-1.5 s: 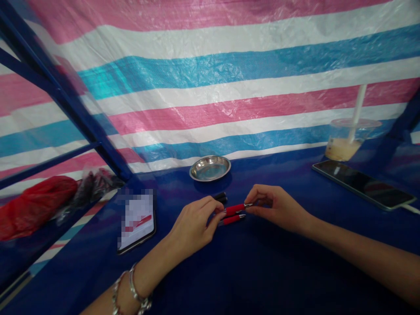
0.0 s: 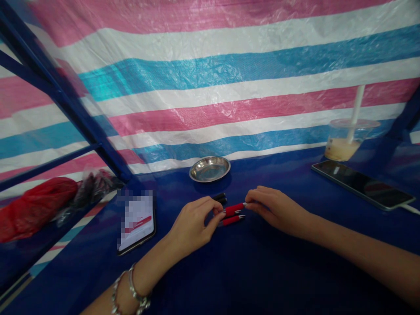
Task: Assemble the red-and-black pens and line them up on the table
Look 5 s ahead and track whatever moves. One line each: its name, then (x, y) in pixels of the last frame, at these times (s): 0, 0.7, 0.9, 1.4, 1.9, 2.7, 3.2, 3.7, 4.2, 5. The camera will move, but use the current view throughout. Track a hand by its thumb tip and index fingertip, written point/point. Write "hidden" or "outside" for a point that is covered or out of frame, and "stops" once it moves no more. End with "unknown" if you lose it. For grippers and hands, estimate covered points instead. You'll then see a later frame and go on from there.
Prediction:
red pen barrel: (234, 208) (233, 208) (222, 201) (224, 209) stops
black pen barrel: (222, 200) (222, 200) (222, 200) (222, 200) (220, 203) (233, 204) (234, 207) (235, 207) (234, 205) (227, 200)
silver pen tip: (245, 205) (244, 205) (232, 197) (234, 206) stops
left hand: (223, 215)/(222, 215) (221, 213)/(222, 211) (213, 206)/(214, 206) (209, 203)/(210, 203) (208, 208)/(210, 206) (220, 210)/(221, 208) (222, 213)/(223, 212) (222, 214)/(223, 213) (221, 213)/(223, 211) (216, 207)/(216, 205)
right hand: (248, 206)/(250, 210) (247, 208)/(248, 210) (255, 198)/(255, 194) (278, 198)/(281, 194) (278, 200)/(278, 199) (248, 206)/(248, 201) (248, 208)/(248, 205) (247, 204)/(247, 206) (247, 205)/(249, 208) (248, 201)/(249, 201)

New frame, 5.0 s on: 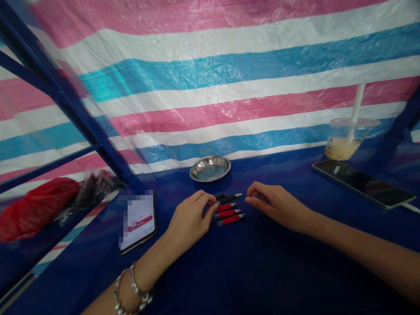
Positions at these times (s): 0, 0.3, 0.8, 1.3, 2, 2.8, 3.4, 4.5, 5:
black pen barrel: (220, 196) (220, 196) (220, 196) (218, 196) (234, 202) (236, 204) (236, 206) (235, 202) (235, 202)
left hand: (216, 206)/(217, 204) (211, 205)/(211, 205) (208, 202)/(209, 200) (209, 201)/(208, 201) (221, 207)/(223, 207) (226, 210)/(224, 214) (224, 209)/(223, 212) (224, 208)/(223, 209) (223, 208)/(222, 208)
right hand: (248, 200)/(250, 201) (264, 186)/(266, 186) (275, 195)/(275, 194) (263, 189)/(261, 188) (248, 202)/(248, 199) (249, 203)/(247, 202) (252, 205)/(248, 207) (249, 202)/(247, 203) (248, 202)/(248, 204)

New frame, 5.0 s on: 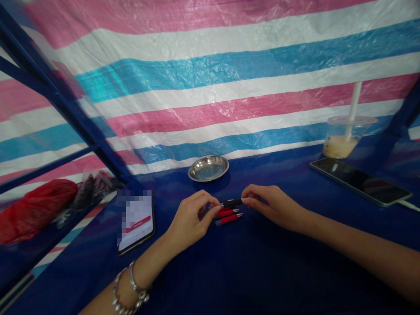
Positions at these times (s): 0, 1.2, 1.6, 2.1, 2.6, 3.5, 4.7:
red pen barrel: (228, 219) (228, 219) (228, 219) (229, 219) (231, 212) (232, 209) (233, 206)
black pen barrel: (232, 202) (221, 201) stops
left hand: (220, 208)/(220, 208) (211, 199)/(214, 195) (217, 215)/(221, 211) (218, 228)/(217, 225) (221, 217)/(220, 217) (222, 216)/(221, 216) (226, 214)/(223, 218)
right hand: (245, 202)/(245, 204) (248, 208)/(246, 208) (249, 207)/(246, 209) (249, 210)/(246, 212) (244, 211)/(246, 216) (242, 202)/(241, 202) (247, 204)/(244, 199)

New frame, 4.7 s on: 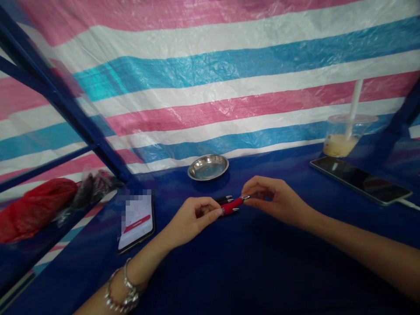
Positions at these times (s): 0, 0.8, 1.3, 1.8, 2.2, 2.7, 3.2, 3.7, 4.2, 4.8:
red pen barrel: (232, 205) (228, 219) (229, 225) stops
red pen barrel: (225, 212) (225, 212) (225, 212) (225, 212) (230, 208) (231, 209) (230, 205) stops
left hand: (225, 213)/(222, 217) (218, 222)/(216, 224) (215, 213)/(214, 211) (215, 217)/(213, 217) (220, 213)/(219, 213) (221, 216)/(221, 215) (219, 212)/(220, 211) (222, 215)/(222, 216) stops
right hand: (246, 202)/(243, 198) (270, 190)/(264, 191) (263, 194)/(258, 188) (255, 198)/(252, 196) (243, 206)/(246, 213) (245, 207)/(245, 211) (243, 205)/(243, 207) (245, 204)/(244, 208) (245, 209)/(239, 195) (241, 201)/(239, 194)

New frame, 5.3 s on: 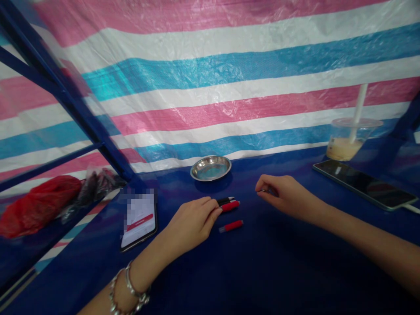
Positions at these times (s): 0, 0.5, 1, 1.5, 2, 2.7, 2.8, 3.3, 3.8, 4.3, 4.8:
red pen barrel: (224, 205) (224, 205) (225, 207) (227, 197) (229, 205) (228, 212) (228, 213) (231, 208) (231, 210) (229, 211) (222, 218)
red pen barrel: (230, 207) (227, 222) (227, 222) (227, 222) (227, 222) (227, 222) (227, 222) (227, 222) (227, 222) hidden hidden
silver pen tip: (235, 206) (235, 206) (235, 206) (239, 200) (241, 203) (243, 209) (244, 208) (247, 206) hidden hidden hidden
left hand: (222, 211)/(219, 215) (217, 214)/(214, 214) (217, 213)/(215, 212) (220, 208)/(219, 212) (219, 211)/(221, 211) (220, 215)/(219, 219) (221, 215)/(220, 219) (223, 213)/(223, 216) (224, 217)/(223, 223) (222, 218)/(219, 219) (214, 222)/(216, 224)
right hand: (262, 194)/(258, 195) (278, 200)/(272, 203) (261, 206)/(255, 197) (247, 206)/(242, 191) (241, 205)/(250, 221) (239, 218)/(243, 211) (239, 212)/(241, 209) (244, 209)/(246, 204) (243, 209)/(244, 206) (240, 214)/(247, 208) (236, 218)/(238, 219)

